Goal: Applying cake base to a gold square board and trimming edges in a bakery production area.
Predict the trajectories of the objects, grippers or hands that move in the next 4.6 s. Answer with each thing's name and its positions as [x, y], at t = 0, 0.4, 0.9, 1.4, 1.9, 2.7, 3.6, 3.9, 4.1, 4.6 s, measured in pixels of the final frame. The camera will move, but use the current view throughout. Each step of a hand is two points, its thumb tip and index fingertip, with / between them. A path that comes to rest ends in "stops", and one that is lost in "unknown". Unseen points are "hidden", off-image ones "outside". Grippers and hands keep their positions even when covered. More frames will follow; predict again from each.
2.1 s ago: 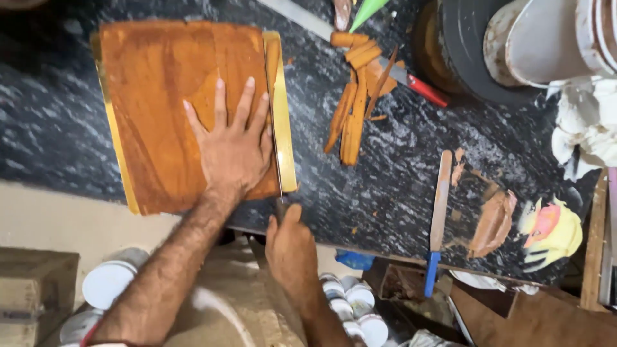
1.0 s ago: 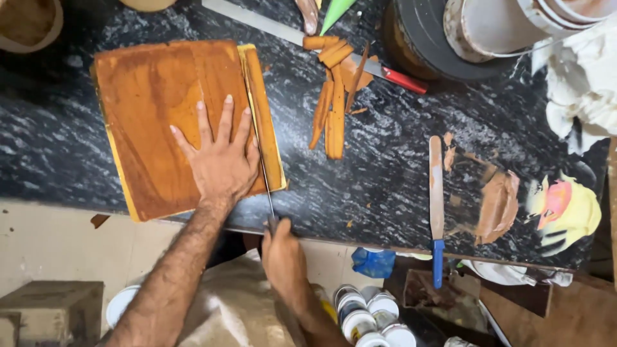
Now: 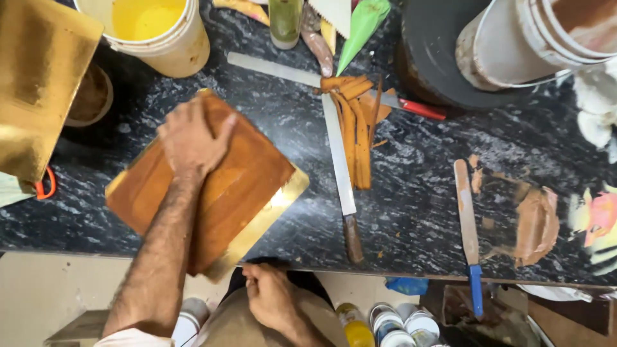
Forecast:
square brown sponge cake: [201, 183] [198, 201] [199, 203] [197, 201] [195, 197] [188, 196] [195, 192] [196, 199] [197, 198] [191, 194]
gold square cake board: [206, 186] [204, 201] stops
long knife with wooden handle: [341, 178] [330, 189] [284, 203] [284, 203] [280, 183] [286, 207] [349, 188] [321, 183] [290, 187] [292, 176]
left hand: [232, 119]/[193, 97] [268, 162]/[247, 130] [263, 167]/[252, 140] [264, 168]/[255, 141] [266, 165]/[258, 139] [267, 161]/[259, 136] [284, 236]/[271, 180] [276, 177]/[256, 143] [265, 147]/[257, 118] [269, 149]/[262, 123]
right hand: [255, 274]/[252, 268] [337, 252]/[344, 233] [291, 257]/[301, 253] [295, 261]/[305, 254] [288, 237]/[300, 237] [297, 270]/[309, 260] [357, 241]/[370, 241] [327, 243]/[333, 238] [303, 242]/[310, 230] [295, 225]/[305, 224]

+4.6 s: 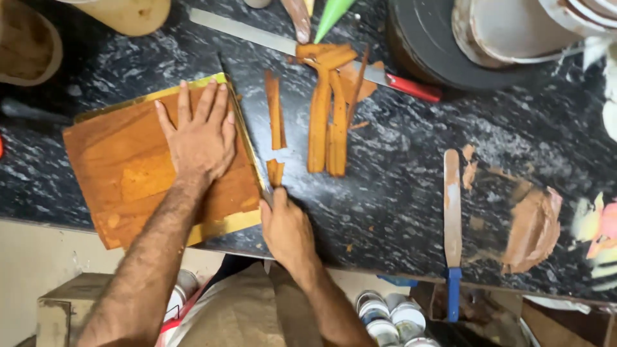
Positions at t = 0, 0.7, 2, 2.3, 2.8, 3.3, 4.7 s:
square brown sponge cake: [162, 164] [180, 163] [130, 185] [104, 194] [106, 179] stops
gold square cake board: [172, 166] [172, 166] [154, 205] [123, 199] [123, 177] stops
long knife with wooden handle: [252, 149] [351, 180] [355, 163] stops
pile of cake trimmings: [333, 104] [333, 104] [333, 104] [328, 97] [309, 120] [319, 115] [319, 115]
long cake strip: [318, 125] [318, 125] [318, 125] [316, 118] [302, 180] [253, 200] [285, 237]
left hand: [230, 118]/[222, 86] [70, 233]/[94, 248] [45, 291]/[83, 263] [132, 298]/[180, 256] [229, 230]/[241, 221] [244, 174]/[245, 157] [271, 194]/[268, 163]
right hand: [262, 202]/[275, 201] [336, 223]/[357, 212] [330, 221]/[331, 212] [300, 154]/[329, 136] [295, 201]/[297, 193] [250, 233]/[250, 222] [273, 224]/[269, 226]

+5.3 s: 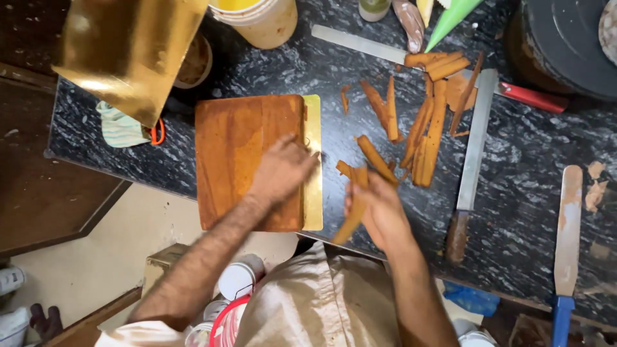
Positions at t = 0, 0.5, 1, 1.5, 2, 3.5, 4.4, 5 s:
square brown sponge cake: [251, 162] [252, 159] [252, 162] [255, 161] [258, 158] [222, 173] [225, 178] [225, 182]
gold square cake board: [259, 163] [259, 163] [259, 163] [259, 163] [259, 163] [259, 163] [276, 174] [269, 182]
long cake strip: [354, 207] [338, 175] [325, 162] [325, 163] hidden hidden hidden hidden
left hand: [312, 166]/[317, 154] [318, 198]/[310, 167] [296, 203]/[309, 167] [295, 202]/[304, 165] [293, 197]/[309, 165] [306, 155]/[288, 121] [257, 178]/[223, 149] [282, 177]/[262, 146]
right hand: [359, 187]/[355, 175] [339, 183]/[338, 167] [322, 172]/[326, 160] [323, 178]/[327, 155] [313, 163]/[316, 152] [376, 117]/[374, 109] [312, 155]/[328, 119] [288, 193]/[306, 157]

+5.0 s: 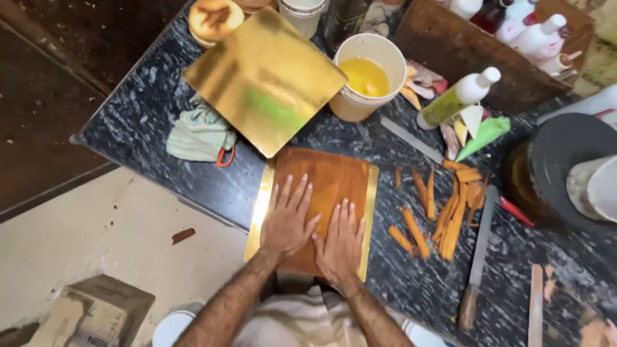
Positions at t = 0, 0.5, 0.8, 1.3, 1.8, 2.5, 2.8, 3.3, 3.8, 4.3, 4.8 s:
square brown sponge cake: [316, 210] [280, 248] [273, 249] [286, 214] [262, 227] [305, 263] [305, 263] [305, 263] [281, 201] [294, 194] [348, 240]
gold square cake board: [313, 216] [313, 216] [311, 219] [304, 213] [290, 227] [290, 227] [290, 227] [290, 227] [283, 203] [296, 195] [349, 245]
gold square cake board: [265, 82] [265, 82] [265, 82] [265, 82] [265, 82] [391, 112] [385, 206] [373, 181] [349, 53] [375, 64] [375, 64]
left hand: [319, 212]/[308, 179] [318, 233]/[315, 203] [281, 212]/[265, 180] [301, 167]/[282, 136] [298, 182]/[288, 152] [331, 169]/[342, 166] [304, 225]/[314, 225] [268, 222]/[284, 212] [208, 228]/[214, 227] [219, 217]/[219, 211] [250, 218]/[263, 195]
right hand: [314, 228]/[340, 201] [321, 223]/[337, 197] [368, 197]/[381, 177] [356, 194]/[374, 174] [313, 186]/[329, 161] [387, 254]/[390, 235] [414, 279]/[399, 267] [401, 253]/[393, 245] [392, 123]/[379, 123] [368, 236]/[371, 224] [310, 249]/[322, 218]

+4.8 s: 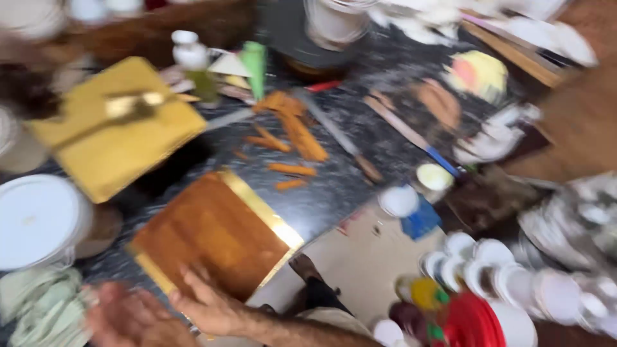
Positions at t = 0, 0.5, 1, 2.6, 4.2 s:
square brown sponge cake: [212, 243] [212, 243] [212, 243] [171, 318] hidden
gold square cake board: [217, 246] [217, 246] [217, 246] [175, 318] hidden
long knife with wooden handle: [337, 135] [337, 135] [337, 135] [337, 135] [308, 149]
left hand: [148, 326]/[141, 299] [272, 305]/[258, 273] [367, 310]/[350, 266] outside unknown
right hand: [174, 294]/[177, 261] [371, 287]/[375, 257] [401, 278]/[398, 266] [338, 252]/[329, 239] [325, 198]/[334, 181]

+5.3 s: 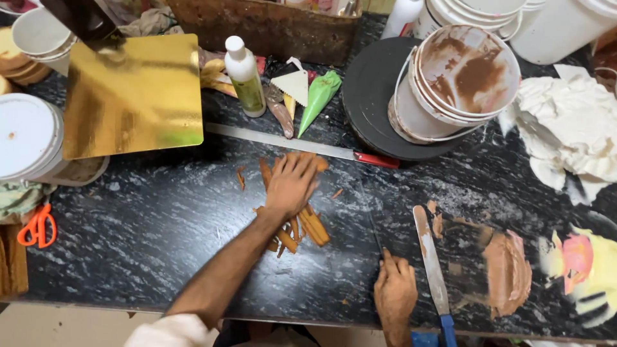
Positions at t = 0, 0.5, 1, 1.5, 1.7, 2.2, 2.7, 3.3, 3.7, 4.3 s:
long knife with wooden handle: [378, 241] [340, 234] [311, 186] [303, 206] [299, 214] [313, 165] [280, 259] hidden hidden hidden
pile of cake trimmings: [297, 202] [270, 234] [289, 214] [295, 196] [259, 193] [255, 201] [221, 303] [182, 320] [167, 310] [103, 296]
dark baking tray of scraps: hidden hidden hidden hidden hidden [124, 326] outside outside outside [72, 318]
left hand: [315, 184]/[311, 160] [142, 284]/[129, 273] [119, 323]/[120, 320] [114, 262]/[126, 266] [118, 262]/[128, 267] [106, 336]/[122, 344] outside outside outside [59, 337]/[65, 332]
right hand: [382, 263]/[383, 249] [342, 252]/[337, 238] [315, 209]/[304, 199] unknown

